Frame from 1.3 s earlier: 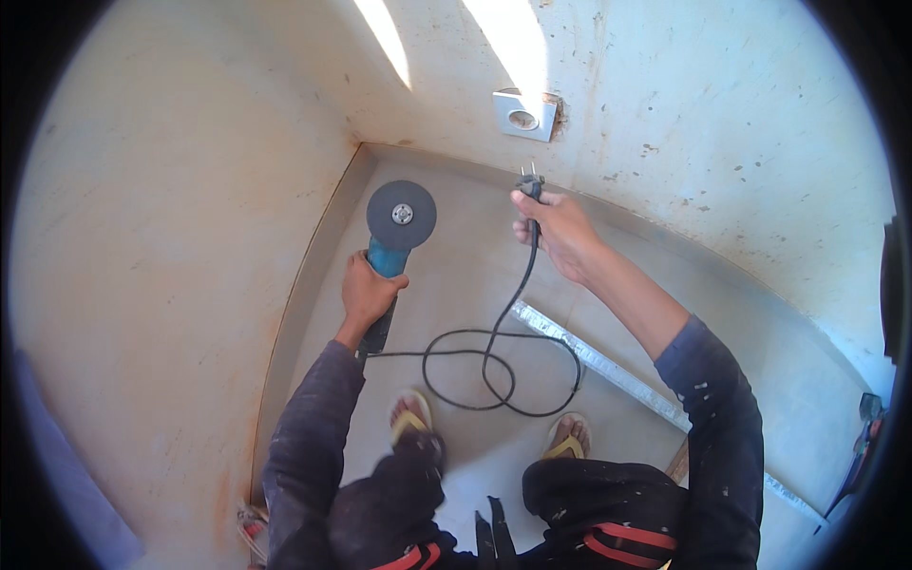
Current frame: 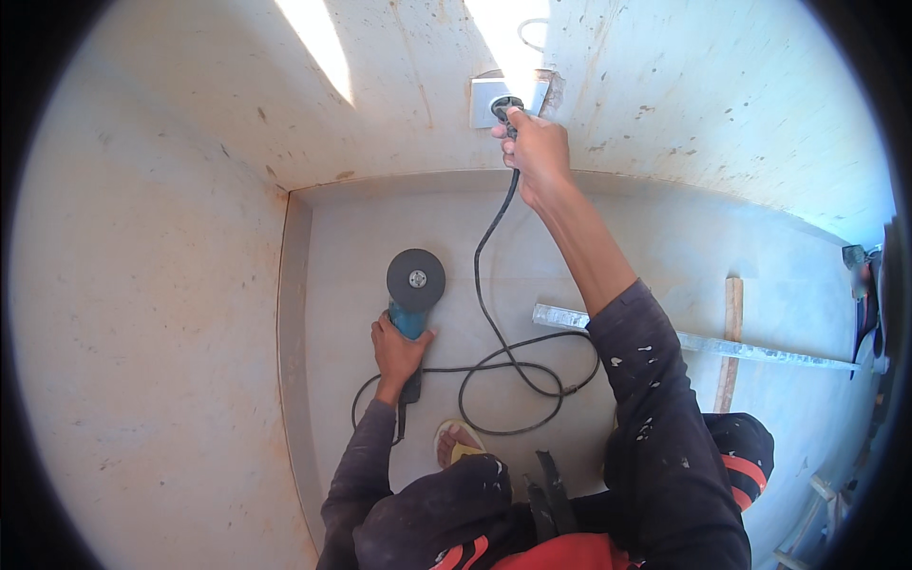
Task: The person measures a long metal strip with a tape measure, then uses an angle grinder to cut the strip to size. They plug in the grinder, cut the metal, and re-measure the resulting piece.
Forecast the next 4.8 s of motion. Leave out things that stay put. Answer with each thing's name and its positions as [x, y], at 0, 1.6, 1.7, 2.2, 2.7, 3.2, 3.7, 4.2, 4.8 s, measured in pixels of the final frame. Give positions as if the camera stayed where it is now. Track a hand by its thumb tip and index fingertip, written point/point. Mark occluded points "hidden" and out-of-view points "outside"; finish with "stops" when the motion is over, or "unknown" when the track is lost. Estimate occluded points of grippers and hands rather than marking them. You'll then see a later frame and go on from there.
left hand: [430, 334]/[385, 315] [480, 79]/outside [474, 90]/outside unknown
right hand: [510, 112]/[496, 120] [502, 108]/[491, 126] [499, 119]/[490, 138] [508, 113]/[483, 124] [502, 117]/[480, 127] [503, 112]/[488, 124] [505, 110]/[491, 124] [503, 108]/[486, 121] [508, 112]/[487, 131]

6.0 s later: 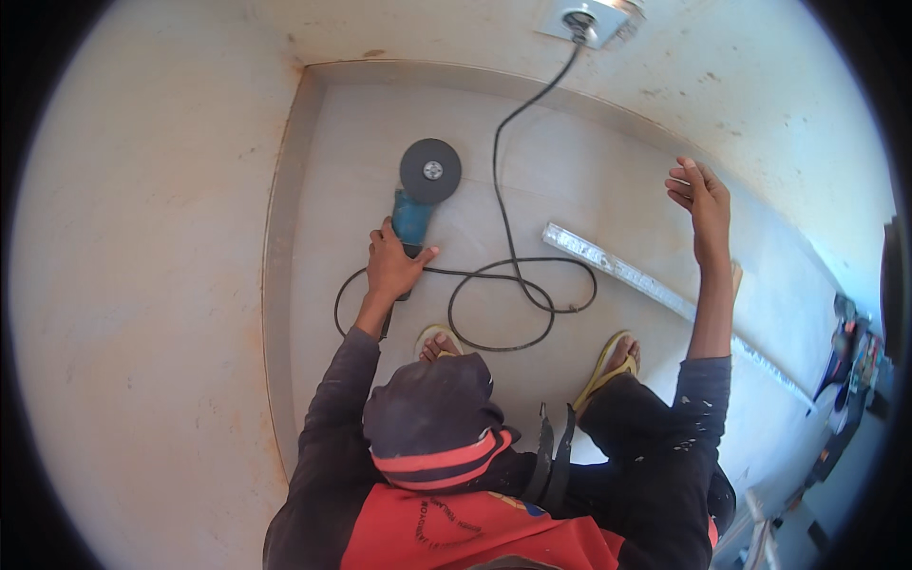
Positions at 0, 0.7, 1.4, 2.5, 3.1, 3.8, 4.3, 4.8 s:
teal angle grinder: [412, 221] [550, 281] [767, 405] [727, 430] [728, 428] [728, 425] [752, 425] [758, 394]
left hand: [428, 248]/[382, 220] [492, 320]/[470, 263] [731, 437]/[730, 401] [706, 452]/[702, 423] [708, 453]/[701, 421] [710, 452]/[699, 429] [727, 452]/[732, 431] [749, 429]/[727, 404]
right hand: [684, 155]/[673, 157] [687, 380]/[681, 368] [754, 397]/[750, 364] [725, 440]/[726, 412] [726, 437]/[727, 412] [730, 433]/[725, 410] [739, 444]/[739, 406] [731, 406]/[744, 394]

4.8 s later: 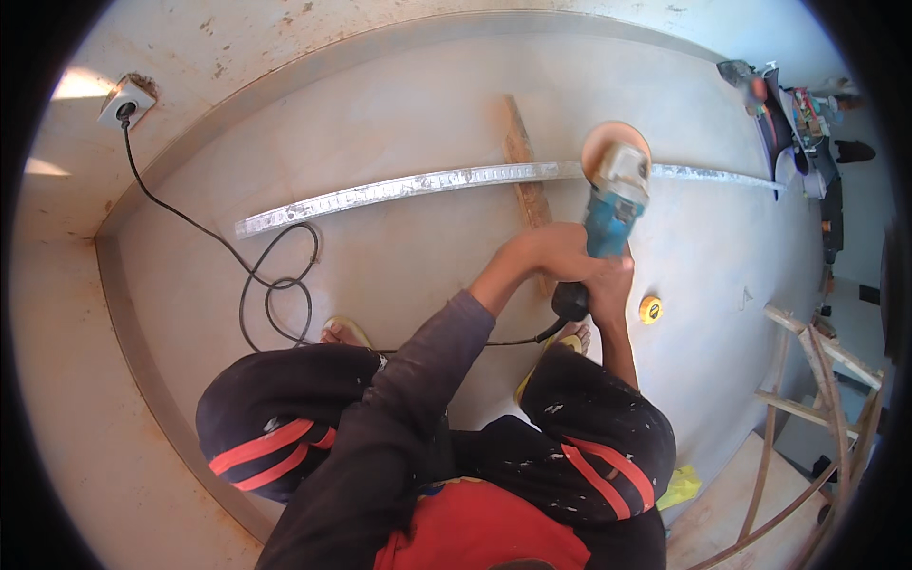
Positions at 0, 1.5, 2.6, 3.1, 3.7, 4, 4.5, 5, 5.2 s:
teal angle grinder: [608, 224] [539, 192] [539, 198] [538, 198] [539, 198] [538, 199] [536, 202] [563, 212] [580, 220]
left hand: [621, 275]/[573, 265] [512, 198]/[502, 190] [479, 187]/[478, 162] [479, 186]/[478, 162] [480, 187]/[479, 161] [481, 187]/[480, 162] [483, 186]/[478, 164] [480, 186]/[478, 164] [499, 215]/[485, 193]
right hand: [576, 263]/[595, 239] [540, 237]/[554, 208] [539, 242]/[553, 213] [539, 242]/[553, 211] [538, 240]/[552, 213] [538, 241]/[554, 211] [536, 242]/[555, 212] [557, 249]/[574, 221] [568, 253]/[584, 226]

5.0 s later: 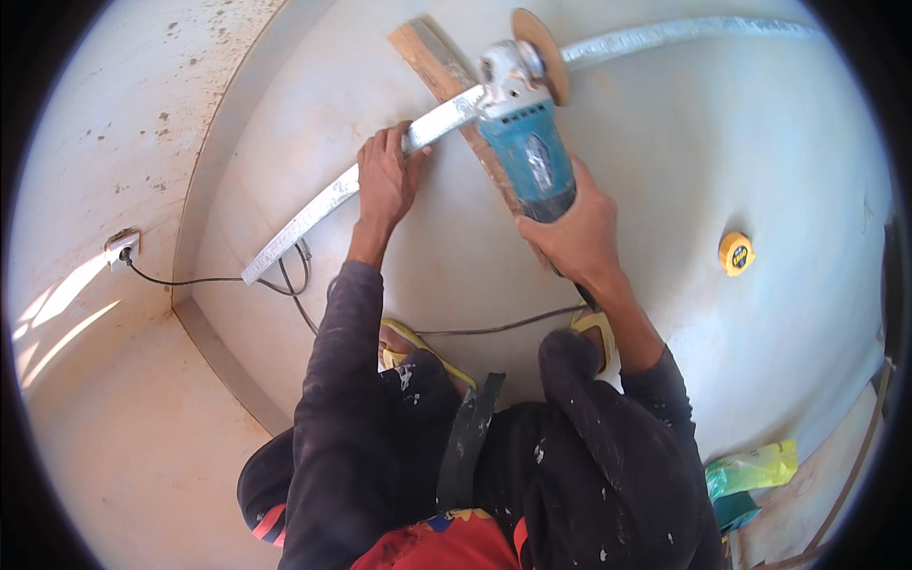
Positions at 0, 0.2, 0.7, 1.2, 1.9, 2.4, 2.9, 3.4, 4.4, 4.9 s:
teal angle grinder: [527, 148] [560, 151] [588, 154] [576, 160] [501, 148] [481, 145] [484, 145] stops
short wooden plank: [477, 135] [477, 135] [481, 138] [474, 140] [459, 152] stops
left hand: [424, 145]/[407, 121] [463, 170]/[436, 149] [527, 151]/[466, 144] [514, 156]/[454, 150] [449, 167]/[433, 160] [467, 176]/[433, 99] [468, 178]/[432, 97] [471, 179]/[432, 98] [472, 178]/[431, 97] [477, 183]/[432, 97]
right hand: [528, 212]/[556, 153] [546, 214]/[576, 157] [563, 221]/[587, 176] [553, 226]/[581, 174] [505, 214]/[534, 159] [494, 212]/[527, 153] stops

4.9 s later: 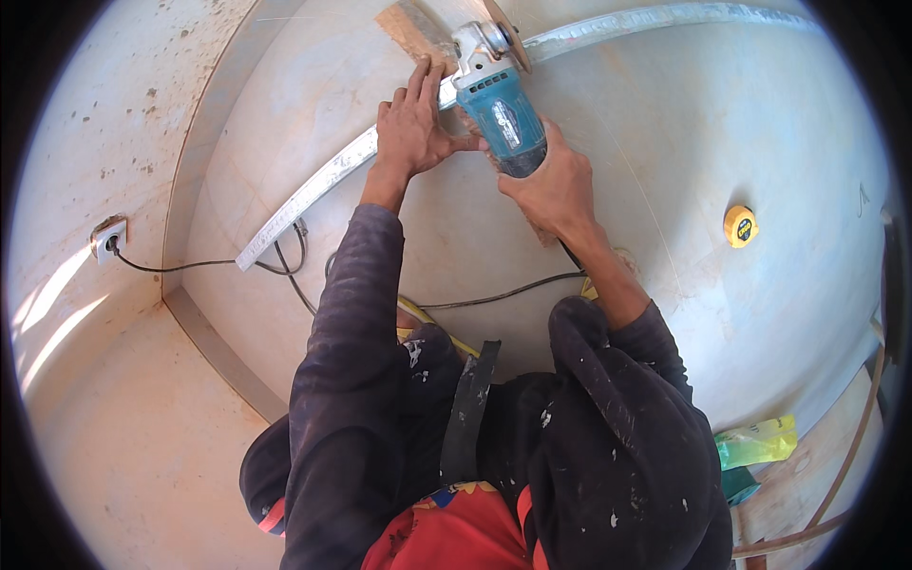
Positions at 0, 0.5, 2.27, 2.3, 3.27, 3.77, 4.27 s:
right hand: [509, 175]/[536, 121] [510, 173]/[535, 140] stops

